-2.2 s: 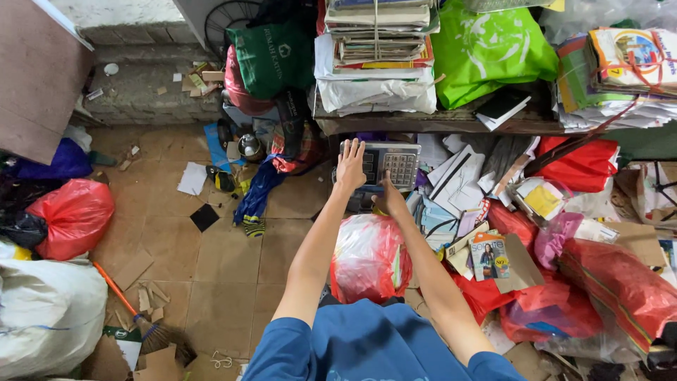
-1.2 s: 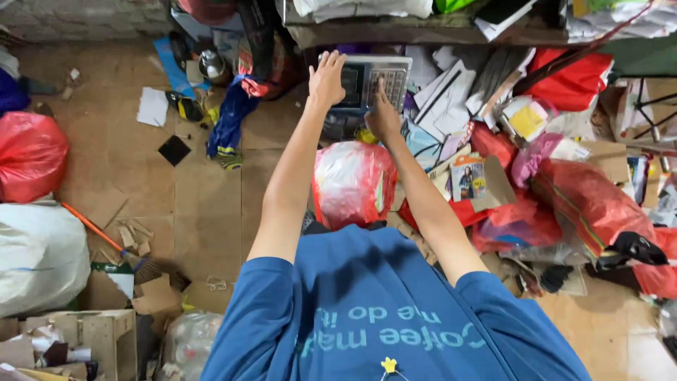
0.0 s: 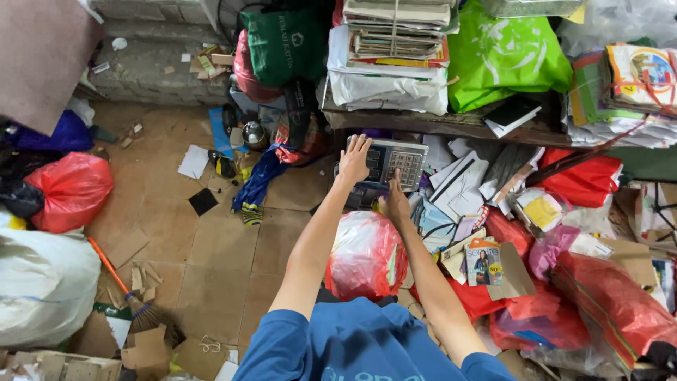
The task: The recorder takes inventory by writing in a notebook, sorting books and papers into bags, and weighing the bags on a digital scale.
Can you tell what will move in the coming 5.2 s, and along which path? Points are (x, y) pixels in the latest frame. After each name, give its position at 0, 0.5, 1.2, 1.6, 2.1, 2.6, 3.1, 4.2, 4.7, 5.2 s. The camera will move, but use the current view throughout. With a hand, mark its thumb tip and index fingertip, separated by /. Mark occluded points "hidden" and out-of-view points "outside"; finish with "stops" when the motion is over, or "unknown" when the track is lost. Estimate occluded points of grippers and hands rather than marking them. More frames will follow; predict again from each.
right hand: (381, 196)/(391, 176) (381, 196)/(395, 172) (379, 189)/(394, 164) (381, 192)/(401, 161) (387, 188)/(402, 166) (390, 186)/(403, 160) (385, 185)/(393, 162) (389, 188)/(396, 170) (390, 195)/(393, 176) (383, 199)/(389, 182)

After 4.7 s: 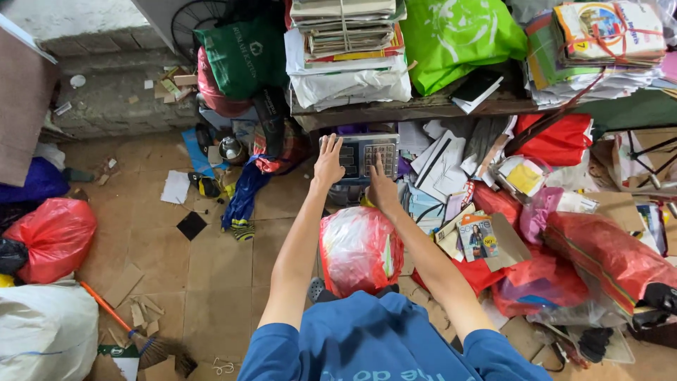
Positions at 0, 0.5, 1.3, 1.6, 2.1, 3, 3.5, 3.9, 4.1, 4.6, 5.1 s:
right hand: (371, 188)/(371, 168) (366, 193)/(368, 175) (354, 193)/(358, 180) (352, 196)/(357, 186) (366, 196)/(371, 185) (363, 190)/(370, 174) (356, 188)/(364, 176) (359, 182)/(370, 169) (355, 182)/(366, 172) stops

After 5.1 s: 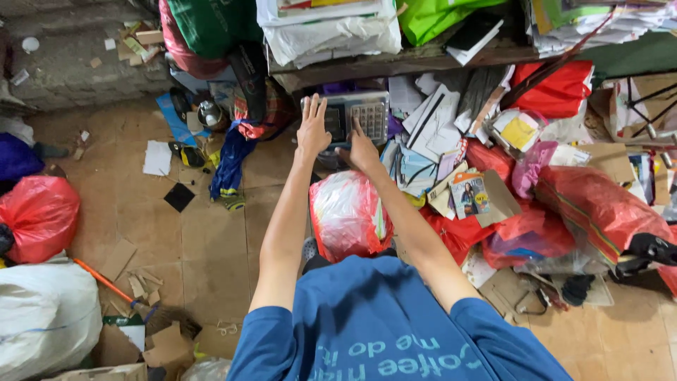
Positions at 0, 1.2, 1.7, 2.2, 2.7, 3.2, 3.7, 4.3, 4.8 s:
right hand: (337, 150)/(349, 137) (343, 145)/(352, 132) (344, 148)/(351, 131) (347, 139)/(360, 113) (346, 140)/(366, 106) (344, 143)/(360, 117) (341, 141)/(353, 117) (345, 139)/(361, 112) (344, 149)/(358, 116)

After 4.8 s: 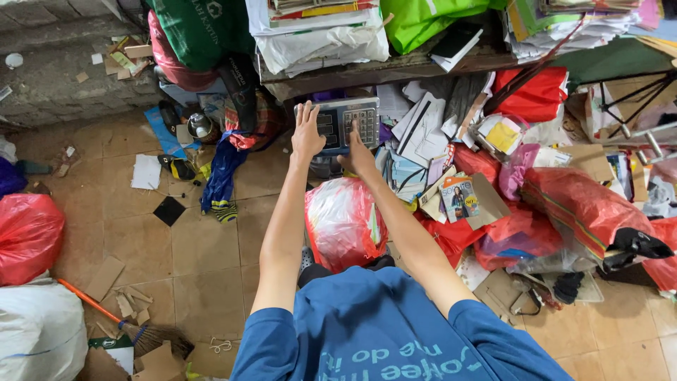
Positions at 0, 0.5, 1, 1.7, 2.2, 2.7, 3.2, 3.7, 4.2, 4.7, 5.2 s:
right hand: (339, 159)/(351, 128) (347, 152)/(357, 123) (349, 152)/(345, 128) (347, 149)/(354, 123) (355, 146)/(357, 120) (351, 150)/(351, 127) (351, 143)/(351, 121) (357, 143)/(354, 122) (356, 149)/(354, 128) (353, 139)/(353, 128) (349, 144)/(351, 131)

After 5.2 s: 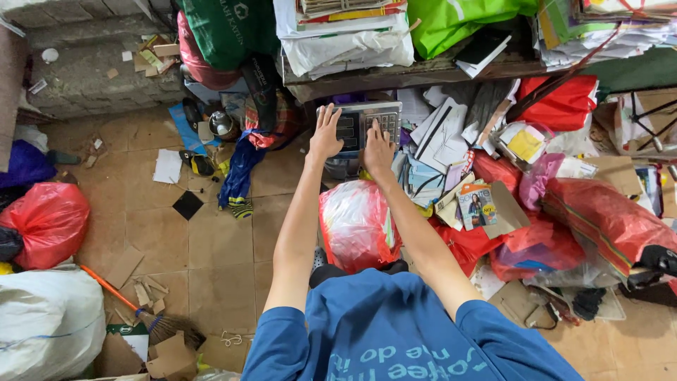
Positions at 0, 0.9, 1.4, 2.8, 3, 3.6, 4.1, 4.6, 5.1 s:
right hand: (367, 147)/(369, 133) (371, 155)/(375, 131) (366, 152)/(368, 127) (365, 152)/(366, 122) (364, 155)/(368, 125) (368, 154)/(378, 124) (362, 149)/(368, 118) (363, 153)/(370, 129) (373, 158)/(383, 138)

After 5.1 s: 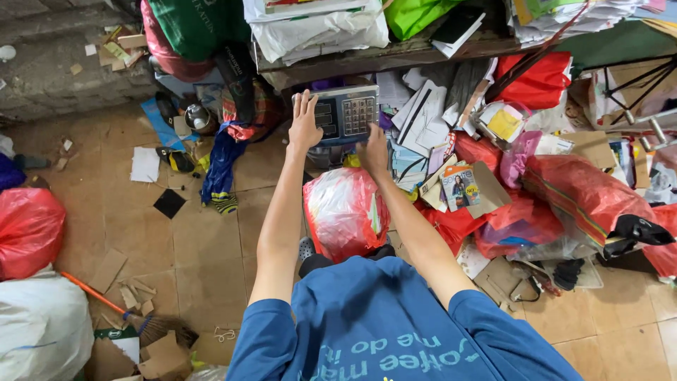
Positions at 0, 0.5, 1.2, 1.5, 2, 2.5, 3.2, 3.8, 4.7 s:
black notebook: (458, 31) (458, 31) (458, 31) (458, 31) (458, 31) (458, 31) (458, 31) (458, 31) (439, 71)
left hand: (316, 129)/(315, 95) (346, 163)/(343, 135) (342, 171)/(336, 138) (342, 165)/(343, 133) (342, 164)/(341, 132) (346, 171)/(338, 139) (359, 221)/(344, 191) (372, 205)/(365, 193) (396, 193)/(394, 189)
right hand: (358, 143)/(367, 123) (359, 148)/(373, 123) (355, 157)/(357, 129) (356, 157)/(359, 128) (356, 157)/(361, 129) (358, 163)/(361, 135) (399, 211)/(404, 190) (429, 114)/(423, 119) (418, 97)/(419, 97)

